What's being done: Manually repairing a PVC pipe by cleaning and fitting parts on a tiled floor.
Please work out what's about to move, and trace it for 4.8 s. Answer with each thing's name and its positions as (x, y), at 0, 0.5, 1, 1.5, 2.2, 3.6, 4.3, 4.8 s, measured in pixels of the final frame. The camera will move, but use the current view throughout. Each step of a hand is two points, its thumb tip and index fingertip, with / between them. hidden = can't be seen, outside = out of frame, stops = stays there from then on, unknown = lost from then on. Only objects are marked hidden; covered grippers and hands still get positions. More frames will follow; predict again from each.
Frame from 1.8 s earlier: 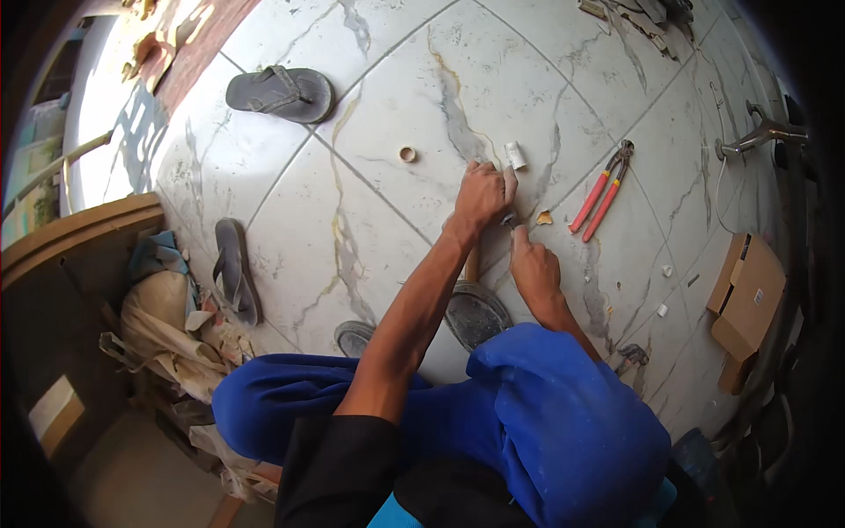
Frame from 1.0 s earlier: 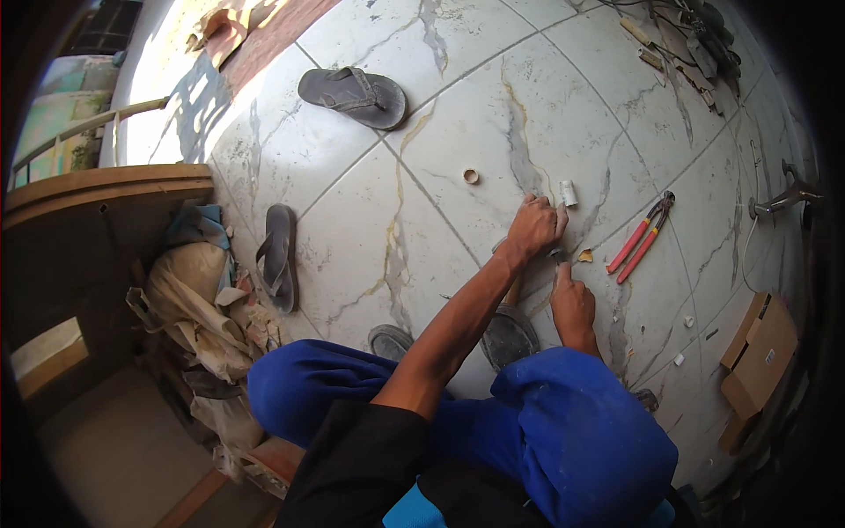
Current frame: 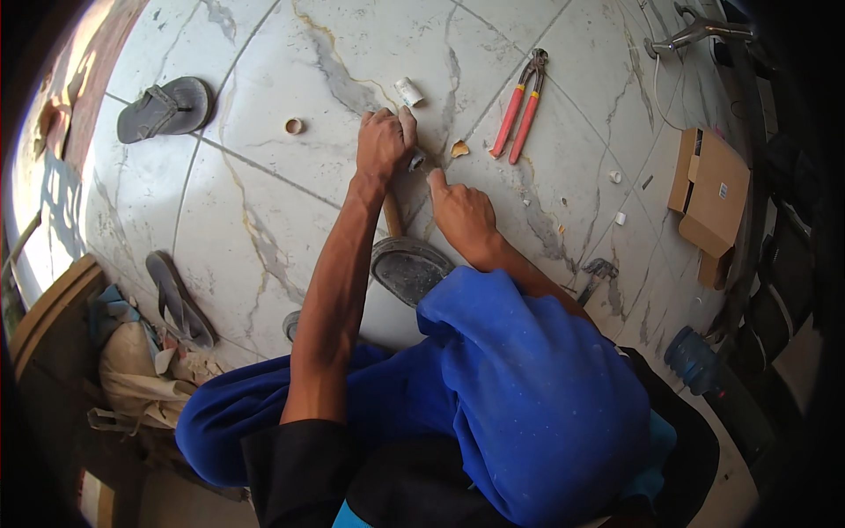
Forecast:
gray PVC pipe: (411, 156) (412, 157) (410, 160) (411, 159) (388, 143) (404, 156) stops
thin hacksaw blade: (429, 162) (432, 170) (432, 175) (437, 176) (461, 190) (419, 171) (428, 166) (428, 169)
left hand: (406, 110)/(399, 136) (407, 108)/(401, 135) (409, 110)/(402, 137) (408, 109)/(401, 134) (377, 95)/(396, 130) (407, 112)/(401, 135) stops
right hand: (442, 190)/(442, 183) (442, 190)/(444, 182) (441, 191)/(445, 184) (446, 194)/(447, 188) (477, 218)/(482, 217) (443, 199)/(447, 191) (444, 198)/(451, 194) (440, 190)/(447, 189)

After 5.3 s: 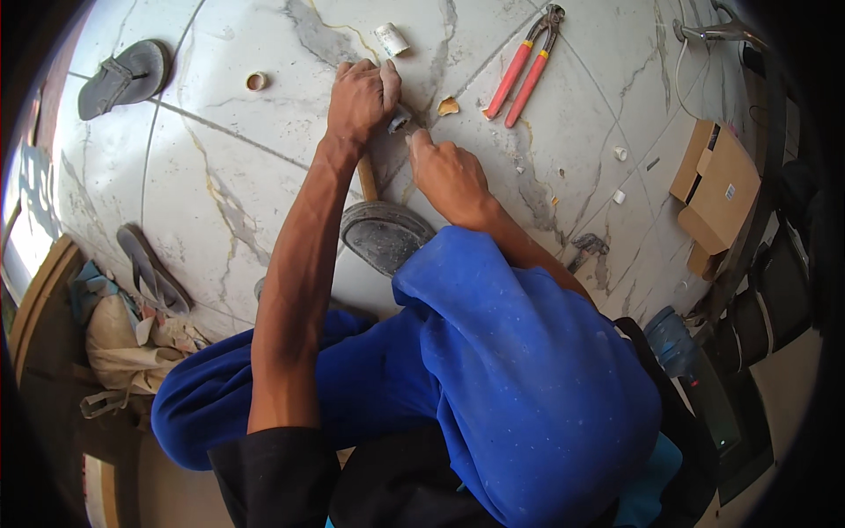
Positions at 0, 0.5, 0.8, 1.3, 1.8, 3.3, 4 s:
thin hacksaw blade: (413, 125) (414, 128) (415, 130) (412, 127) (420, 140) (413, 143) (400, 126)
right hand: (425, 158)/(437, 160) (417, 151)/(432, 153) (416, 150)/(431, 152) (415, 153)/(429, 157) (420, 157)/(434, 162) (434, 173)/(435, 159) (420, 156)/(423, 145)

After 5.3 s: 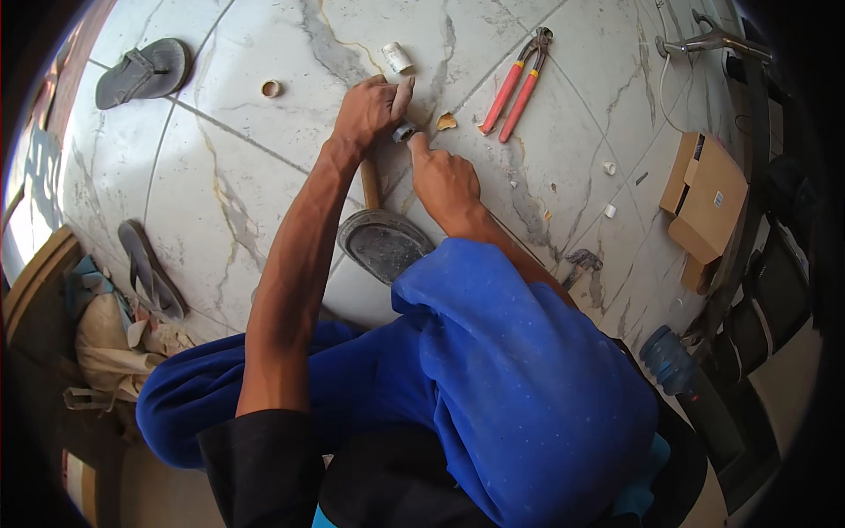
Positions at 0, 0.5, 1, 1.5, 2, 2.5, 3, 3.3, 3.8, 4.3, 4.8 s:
gray PVC pipe: (400, 127) (407, 126) (406, 126) (407, 127) (409, 132) (416, 129) (412, 125) (420, 153) (410, 139) (396, 126) (398, 126)
thin hacksaw blade: (411, 133) (416, 128) (419, 131) (423, 137) (433, 149) (432, 144) (489, 185) (481, 180) (483, 182) (431, 152) (418, 143)
left hand: (415, 84)/(399, 102) (420, 85)/(404, 100) (414, 79)/(398, 97) (413, 85)/(401, 98) (422, 85)/(405, 104) (423, 85)/(405, 106) (379, 56)/(419, 109) (352, 49)/(440, 128) (360, 53)/(419, 117) (399, 73)/(388, 98) (418, 86)/(401, 102)
right hand: (431, 163)/(434, 156) (436, 159)/(440, 155) (434, 157)/(437, 151) (437, 160)/(438, 153) (444, 166)/(448, 162) (443, 167)/(451, 162) (505, 206)/(507, 200) (492, 200)/(500, 200) (497, 206)/(500, 207) (449, 176)/(458, 179) (433, 167)/(438, 160)

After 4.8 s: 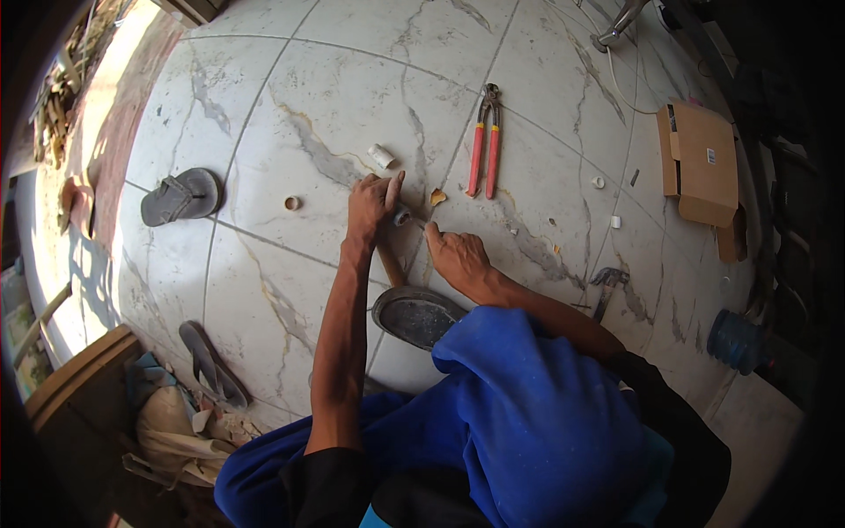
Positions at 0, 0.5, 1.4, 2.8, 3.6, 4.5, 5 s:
gray PVC pipe: (397, 213) (402, 212) (408, 212) (400, 206) (405, 207) (418, 198) (421, 204)
thin hacksaw blade: (419, 222) (424, 223) (426, 221) (426, 229) (436, 235) (425, 214) (428, 220)
left hand: (402, 174)/(394, 191) (403, 175)/(396, 192) (409, 174)/(398, 192) (376, 158)/(367, 166) (378, 158)/(373, 167) (383, 158)/(383, 167) (389, 159)/(387, 171)
right hand: (436, 239)/(439, 231) (432, 235)/(441, 234) (434, 235)/(442, 233) (437, 242)/(448, 245) (441, 243)/(456, 243) (428, 224)/(443, 227) (425, 227)/(440, 236)

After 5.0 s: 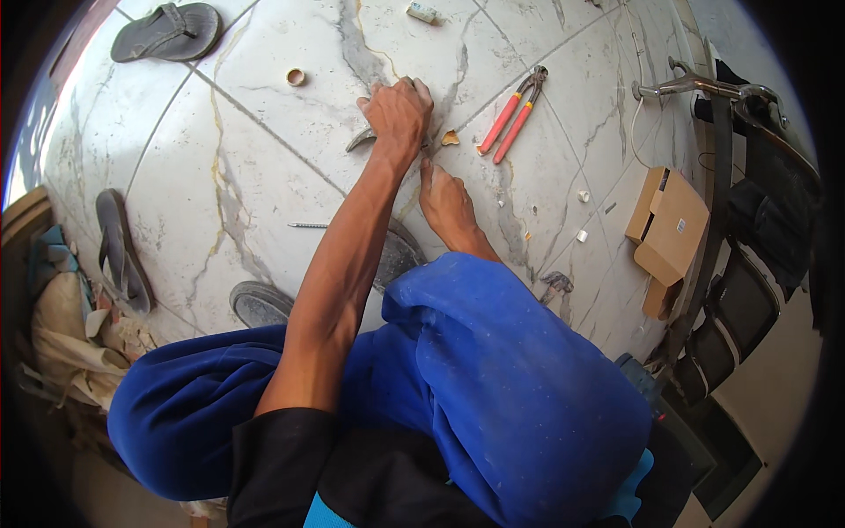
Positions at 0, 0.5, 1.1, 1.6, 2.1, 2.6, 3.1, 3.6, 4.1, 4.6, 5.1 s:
gray PVC pipe: (425, 137) (410, 139) (408, 134) (413, 133) stops
thin hacksaw blade: (428, 156) (425, 175) (417, 152) (422, 150) (427, 154) (428, 167) (423, 151) (436, 175) (428, 158) (421, 146) (424, 139)
left hand: (417, 79)/(405, 89) (403, 73)/(392, 85) (401, 74)/(388, 85) (406, 76)/(396, 87) (411, 74)/(397, 83) (407, 73)/(395, 82) (408, 74)/(396, 84) (407, 74)/(395, 85) (404, 75)/(395, 88) (410, 75)/(396, 84) (411, 74)/(399, 83)
right hand: (424, 161)/(430, 176) (430, 185)/(438, 202) (421, 176)/(428, 191) (427, 173)/(433, 193) (430, 175)/(436, 193) (428, 179)/(435, 192) (426, 169)/(433, 183) (454, 197)/(459, 198) (442, 190)/(446, 179) (435, 174)/(439, 168) (436, 173)/(439, 166)

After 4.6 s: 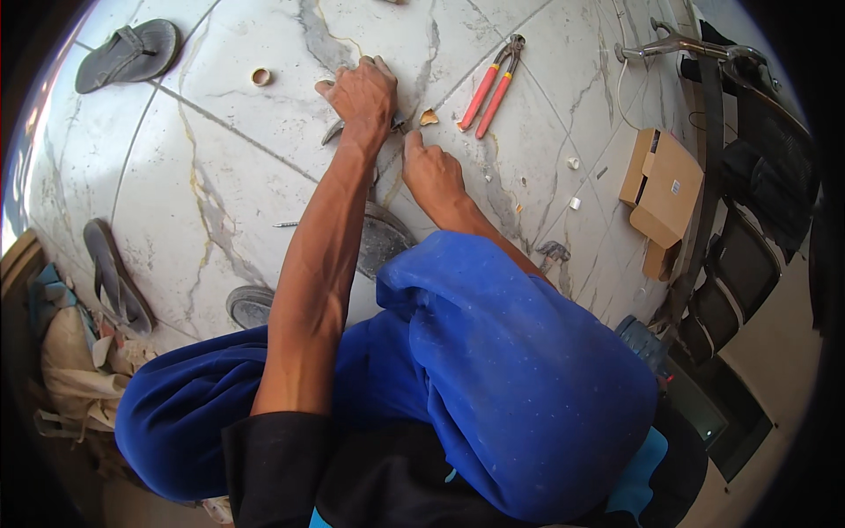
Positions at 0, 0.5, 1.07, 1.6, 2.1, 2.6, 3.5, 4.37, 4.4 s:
gray PVC pipe: (395, 120) (397, 117) (399, 117) (397, 114) (396, 115) (406, 117) (411, 127) (416, 118) (418, 122)
thin hacksaw blade: (404, 131) (406, 124) (411, 134) (411, 129) (407, 126) (415, 129) (423, 142) (459, 181) (457, 181)
left hand: (385, 60)/(373, 71) (387, 59)/(376, 69) (383, 63)/(376, 74) (387, 60)/(375, 70) (386, 56)/(375, 66) (389, 60)/(379, 72) (392, 66)/(383, 81) (406, 58)/(406, 79) (410, 59)/(409, 81)
right hand: (420, 159)/(425, 152) (422, 157)/(424, 150) (417, 158)/(421, 151) (422, 162)/(426, 154) (419, 152)/(423, 146) (424, 156)/(429, 151) (433, 168)/(437, 161) (471, 198)/(477, 205) (468, 197)/(474, 204)

